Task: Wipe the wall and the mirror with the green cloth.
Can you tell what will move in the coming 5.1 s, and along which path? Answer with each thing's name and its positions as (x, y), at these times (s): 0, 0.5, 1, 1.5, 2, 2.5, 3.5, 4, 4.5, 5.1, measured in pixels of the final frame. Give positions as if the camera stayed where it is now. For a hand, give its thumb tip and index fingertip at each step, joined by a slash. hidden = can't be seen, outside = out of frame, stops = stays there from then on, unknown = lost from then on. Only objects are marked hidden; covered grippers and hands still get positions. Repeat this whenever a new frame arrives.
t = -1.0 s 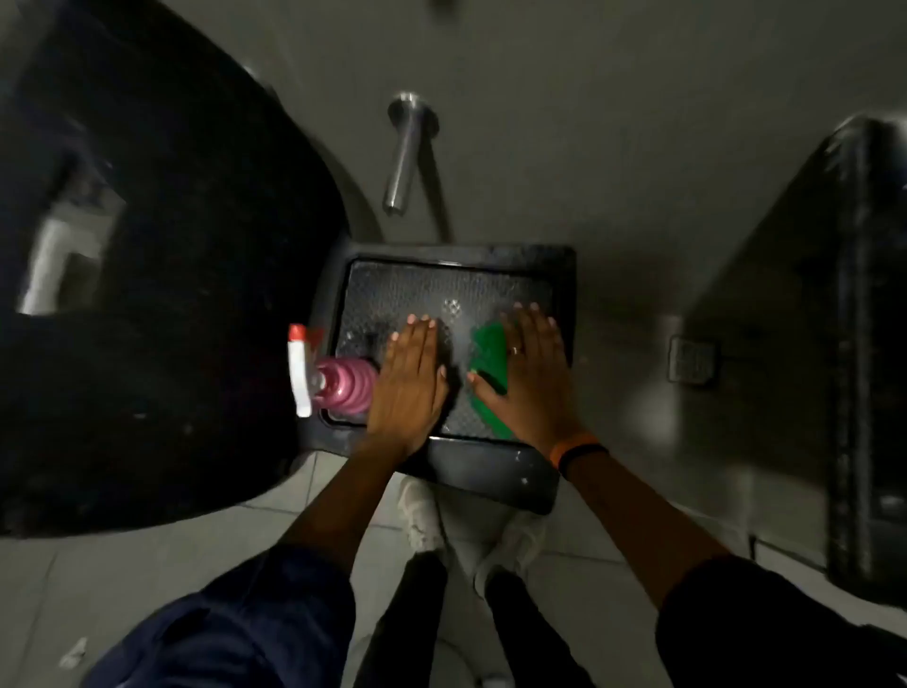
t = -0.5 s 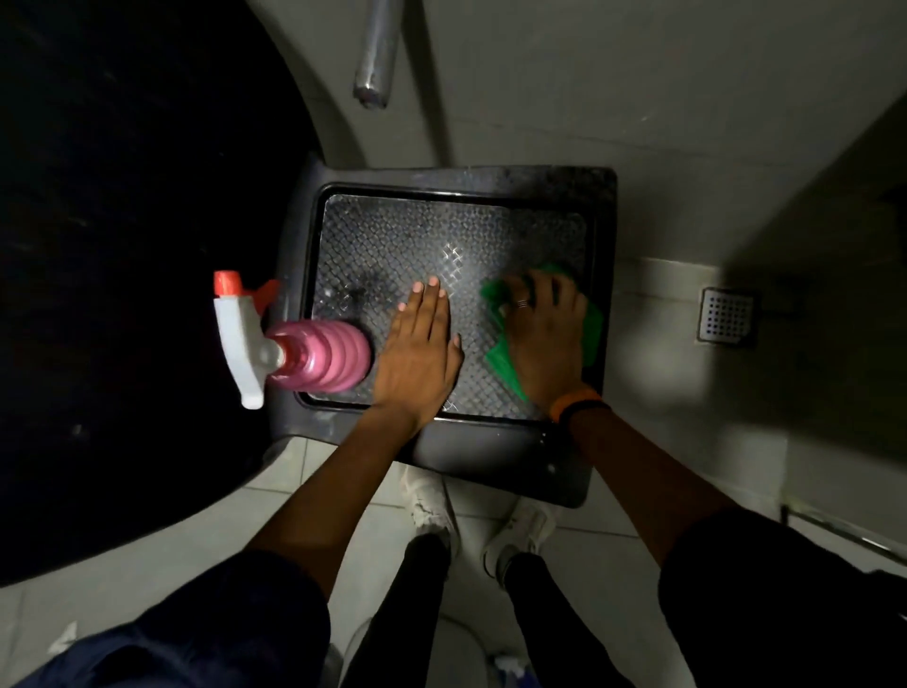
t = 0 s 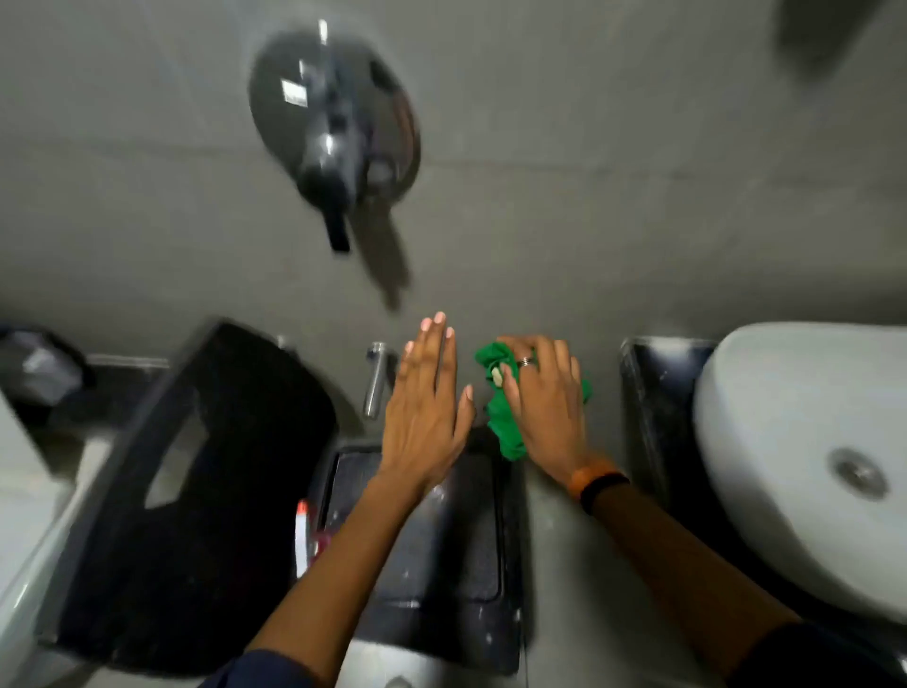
green cloth: (516, 397) hidden hidden hidden hidden hidden outside outside outside outside

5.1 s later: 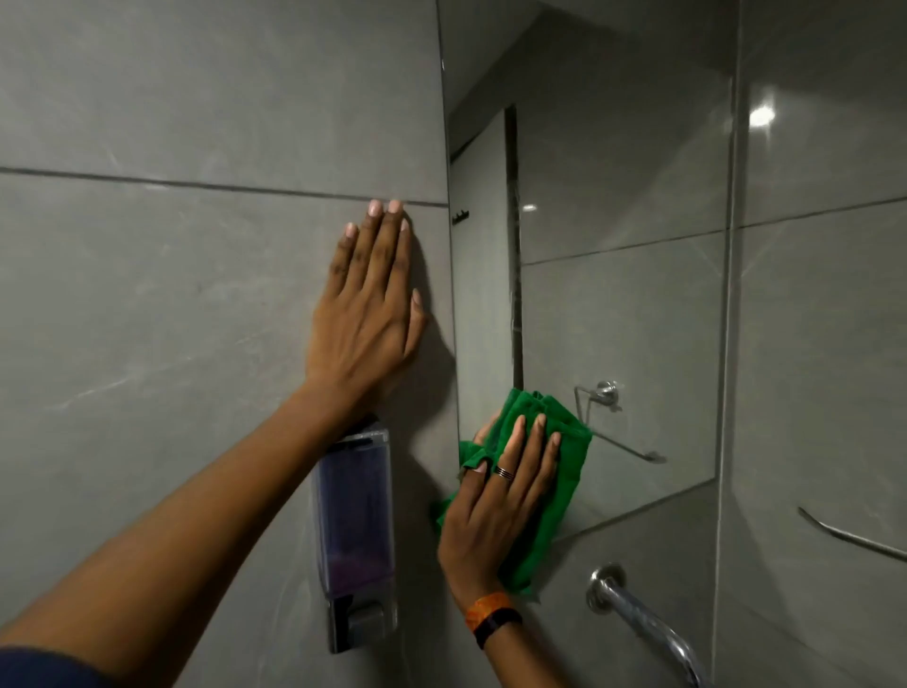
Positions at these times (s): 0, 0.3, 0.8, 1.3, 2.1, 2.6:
green cloth: (527, 485) (529, 342) (521, 138) (490, 15) (190, 158) outside
left hand: (417, 287)/(394, 211) (408, 275)/(386, 203) (397, 224)/(371, 149) (311, 125)/(272, 41) outside outside
right hand: (488, 452)/(526, 416) (475, 313)/(524, 278) (465, 69)/(519, 34) outside (82, 124)/(14, 47) outside

